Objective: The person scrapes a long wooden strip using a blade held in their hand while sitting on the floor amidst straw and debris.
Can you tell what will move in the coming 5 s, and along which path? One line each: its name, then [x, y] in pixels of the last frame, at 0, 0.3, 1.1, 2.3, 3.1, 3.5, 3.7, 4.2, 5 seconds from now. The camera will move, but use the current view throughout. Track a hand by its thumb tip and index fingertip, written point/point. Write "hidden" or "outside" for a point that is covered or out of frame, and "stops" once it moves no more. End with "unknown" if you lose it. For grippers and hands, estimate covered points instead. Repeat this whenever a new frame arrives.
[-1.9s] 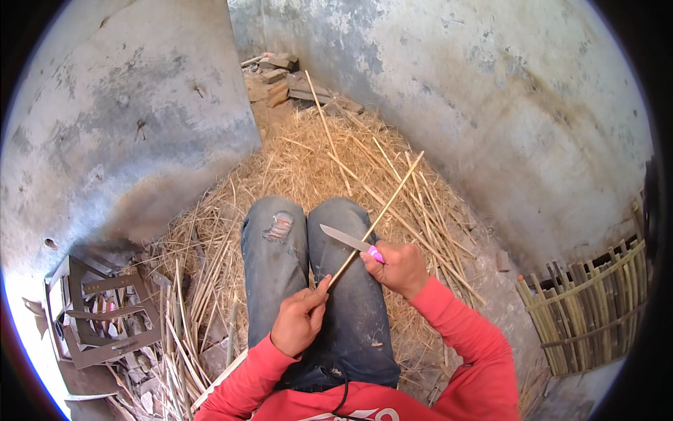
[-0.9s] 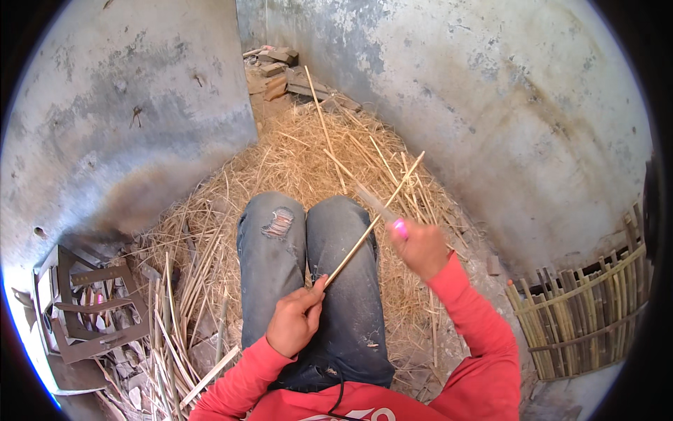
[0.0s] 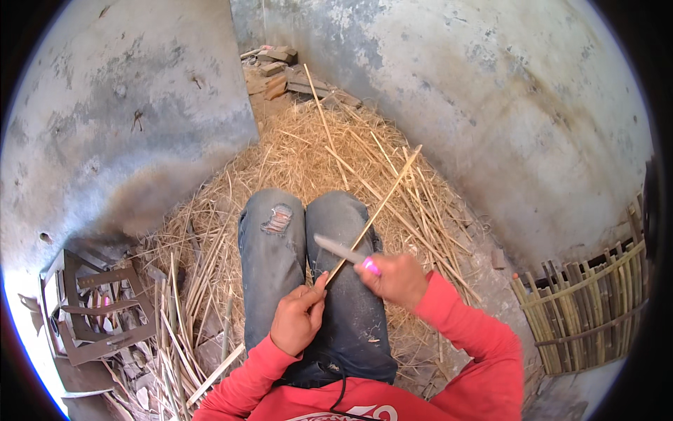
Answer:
knife with pink handle: [359, 259] [366, 244] [378, 212] [370, 237] [416, 185] [417, 174] [367, 232] [426, 155] [426, 166]
left hand: [322, 298]/[327, 275] [319, 293]/[323, 276] [318, 294]/[320, 278] [321, 302]/[326, 283] [319, 306]/[325, 282] [320, 300]/[326, 281] [316, 300]/[319, 284] stops
right hand: [366, 256]/[381, 259] [368, 249]/[381, 251] [378, 224]/[392, 226] [375, 239]/[391, 242] [408, 198]/[419, 211] [412, 181]/[420, 188] [372, 231]/[380, 223] [406, 170]/[423, 181] [427, 170]/[426, 177]

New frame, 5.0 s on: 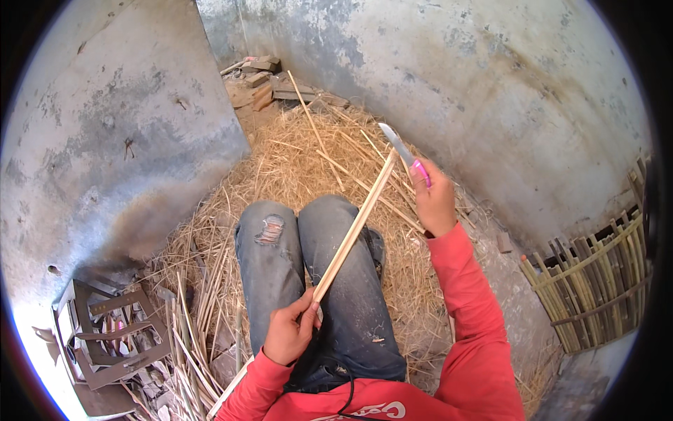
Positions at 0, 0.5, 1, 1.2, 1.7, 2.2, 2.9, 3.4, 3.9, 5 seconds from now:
long pale bamboo strip: [325, 283] [326, 282] [328, 275] [318, 284] [309, 280] [319, 269] [327, 263] [336, 258] [330, 267] [340, 260]
knife with pink handle: [411, 161] [402, 189] [392, 192] [401, 193] [391, 222] [395, 218] [356, 255] [381, 230] [408, 204] [402, 200]
left hand: [316, 306]/[317, 290] [312, 308]/[313, 295] [315, 296]/[314, 281] [297, 324]/[295, 299] [223, 346]/[211, 350] [248, 329]/[232, 335] [303, 295]/[283, 307] [334, 276]/[310, 289] [298, 308]/[291, 297] [291, 327]/[288, 318]
right hand: [412, 165]/[413, 172] [402, 187]/[410, 206] [394, 189]/[403, 213] [397, 196]/[404, 216] [394, 222]/[397, 238] [396, 216]/[399, 231] [364, 243]/[366, 248] [377, 231]/[386, 252] [408, 205]/[411, 226] [403, 202]/[404, 218]

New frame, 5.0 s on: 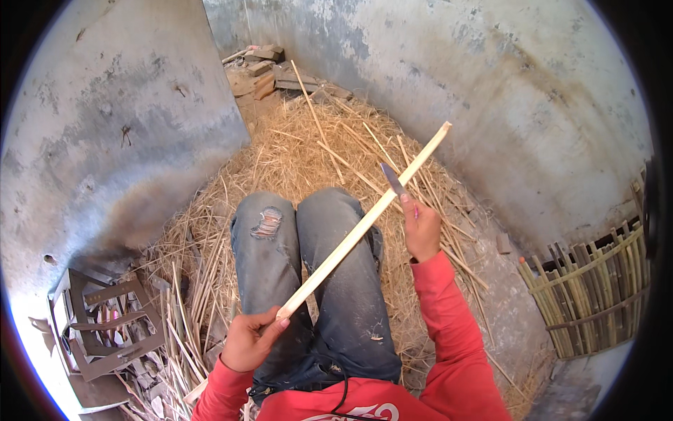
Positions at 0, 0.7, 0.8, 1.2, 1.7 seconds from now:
long pale bamboo strip: [339, 255] [346, 251] [347, 248] [353, 244] [350, 238]
knife with pink handle: [405, 196] [393, 207] [394, 206] [363, 252] [350, 272]
left hand: [286, 323]/[283, 314] [310, 305]/[314, 293] [310, 303]/[317, 293] [328, 291]/[331, 284] [328, 282]/[329, 282]
right hand: [406, 198]/[405, 214] [386, 214]/[391, 235] [393, 208]/[396, 228] [364, 248]/[374, 264] [354, 266]/[370, 280]

